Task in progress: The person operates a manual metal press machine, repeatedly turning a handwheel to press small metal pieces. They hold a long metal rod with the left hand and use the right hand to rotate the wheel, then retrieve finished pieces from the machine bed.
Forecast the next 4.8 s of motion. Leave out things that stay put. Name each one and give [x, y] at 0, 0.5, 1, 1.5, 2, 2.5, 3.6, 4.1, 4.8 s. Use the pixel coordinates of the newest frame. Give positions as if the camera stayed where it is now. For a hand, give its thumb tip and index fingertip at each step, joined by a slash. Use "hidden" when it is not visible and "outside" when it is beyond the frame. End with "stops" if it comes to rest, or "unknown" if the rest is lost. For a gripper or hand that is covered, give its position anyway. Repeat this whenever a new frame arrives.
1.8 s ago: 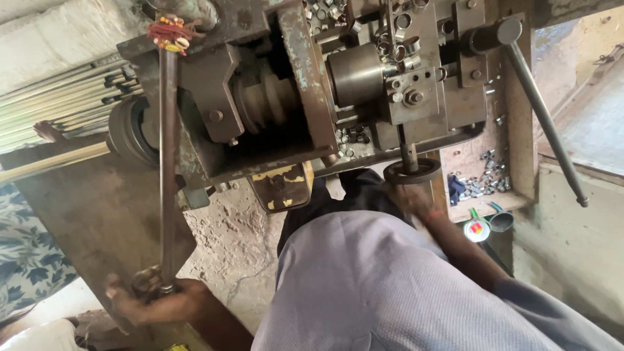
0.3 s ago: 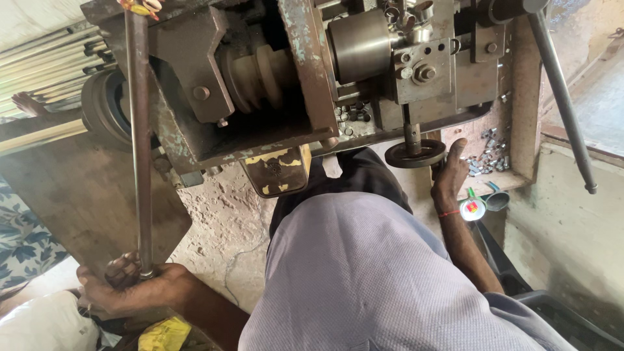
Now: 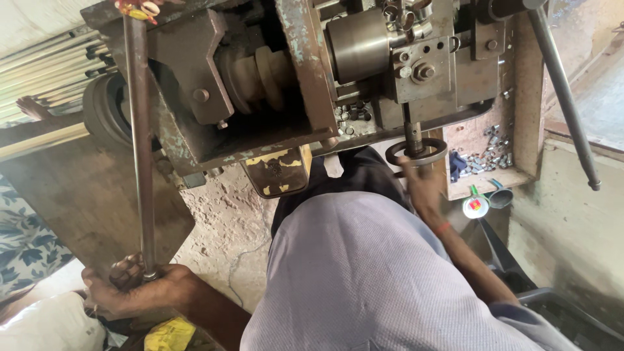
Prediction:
left hand: [94, 288]/[92, 267] [90, 287]/[92, 266] [86, 284]/[94, 272] [89, 282]/[96, 267] [87, 282]/[96, 265] [104, 289]/[92, 267] [95, 291]/[84, 273] [105, 288]/[96, 269] [133, 256]/[88, 281]
right hand: [407, 162]/[405, 169] [402, 173]/[398, 171] [405, 176]/[400, 165] [437, 149]/[417, 158] [465, 138]/[437, 167] [378, 156]/[385, 159] [411, 157]/[412, 148] [466, 135]/[432, 147] [405, 156]/[402, 163]

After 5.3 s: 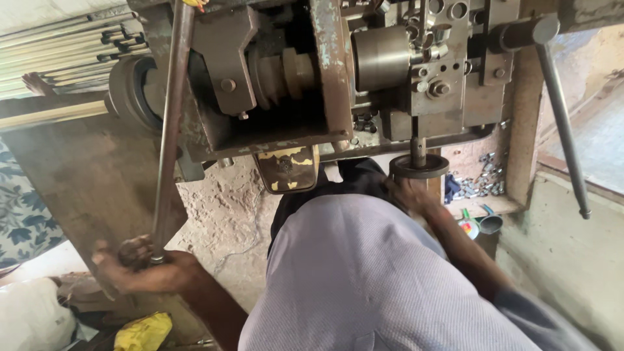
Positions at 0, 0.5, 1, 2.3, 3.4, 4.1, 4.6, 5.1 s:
left hand: [113, 267]/[92, 253] [107, 264]/[84, 246] [99, 260]/[83, 243] [97, 259]/[91, 240] [104, 266]/[83, 249] [149, 228]/[104, 252] [101, 260]/[93, 242] [147, 245]/[107, 246]
right hand: [395, 181]/[396, 179] [414, 186]/[408, 181] [448, 160]/[423, 166] [410, 192]/[403, 192] [456, 162]/[429, 164] [432, 167]/[422, 189] [411, 193]/[405, 185] [390, 181]/[395, 187]

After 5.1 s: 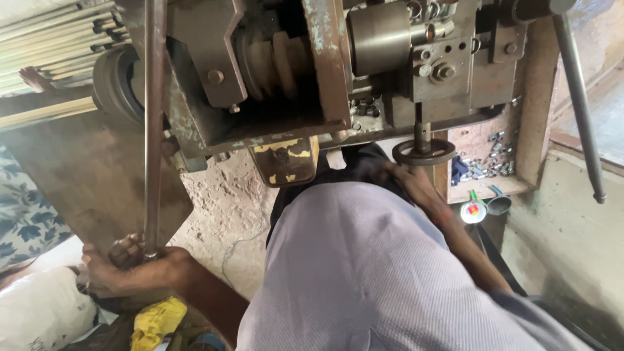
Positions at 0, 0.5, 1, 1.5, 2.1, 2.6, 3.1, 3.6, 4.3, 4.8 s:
left hand: [144, 251]/[102, 256] [108, 262]/[85, 252] [131, 248]/[98, 257] [153, 237]/[110, 261] [143, 239]/[102, 257] [102, 269]/[87, 251] [129, 253]/[95, 255] [103, 265]/[88, 248] [147, 255]/[115, 262] [91, 265]/[86, 250]
right hand: [394, 169]/[399, 175] [432, 153]/[417, 175] [469, 145]/[443, 172] [394, 165]/[399, 160] [419, 161]/[410, 152] [430, 160]/[427, 155] [472, 144]/[436, 155] [438, 154]/[423, 162] [413, 157]/[408, 147] [431, 156]/[429, 150]

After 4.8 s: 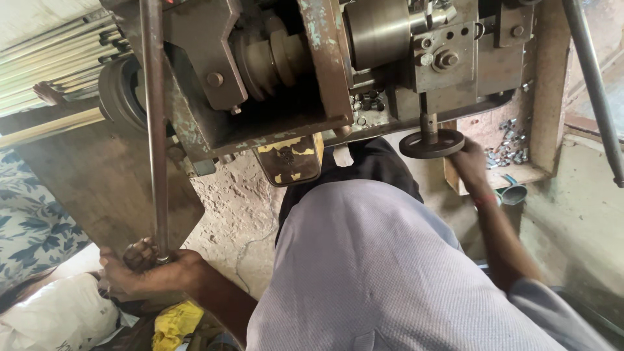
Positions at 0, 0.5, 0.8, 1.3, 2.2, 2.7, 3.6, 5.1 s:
left hand: [109, 266]/[104, 251] [183, 257]/[124, 261] [163, 252]/[110, 256] [169, 236]/[116, 259] [106, 267]/[102, 252] [137, 256]/[106, 258] [160, 233]/[116, 260] [110, 268]/[106, 249]
right hand: [445, 146]/[443, 139] [484, 131]/[446, 142] [491, 128]/[461, 155] [404, 148]/[404, 143] [430, 160]/[422, 159] [469, 138]/[442, 139] [412, 154]/[416, 154] [475, 136]/[445, 139]

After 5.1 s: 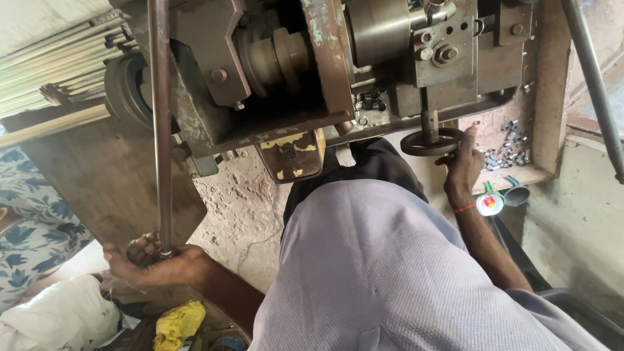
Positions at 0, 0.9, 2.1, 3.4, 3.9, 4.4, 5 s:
long steel lever handle: [163, 124] [161, 123] [161, 124] [156, 122] [161, 121] [186, 118] [208, 139]
left hand: [111, 263]/[107, 245] [162, 228]/[119, 252] [108, 260]/[109, 244] [106, 256]/[107, 243] [124, 256]/[125, 238] [212, 223]/[211, 207] [237, 225]/[241, 214]
right hand: [474, 134]/[444, 137] [400, 149]/[401, 146] [403, 156]/[403, 165] [444, 146]/[440, 151] [441, 155]/[432, 161] [467, 137]/[487, 132] [478, 10]/outside

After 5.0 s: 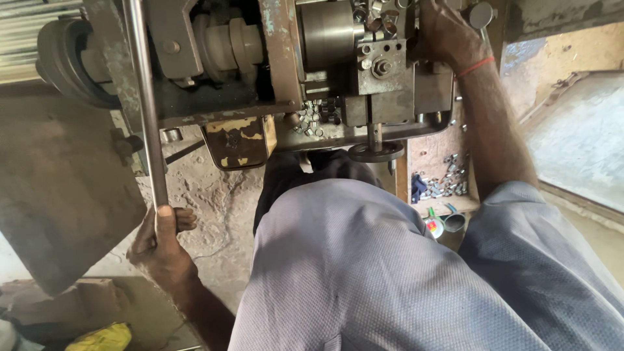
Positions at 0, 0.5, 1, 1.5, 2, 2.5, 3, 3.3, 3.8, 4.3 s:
long steel lever handle: [148, 109] [161, 115] [158, 113] stops
right hand: [409, 56]/outside [412, 34]/[417, 4] [405, 37]/[413, 1] [399, 37]/[393, 0] [392, 37]/[403, 9] [411, 34]/[402, 3] [384, 38]/[398, 3] [385, 24]/[382, 6] [385, 22]/[376, 13] [377, 22]/[371, 19]

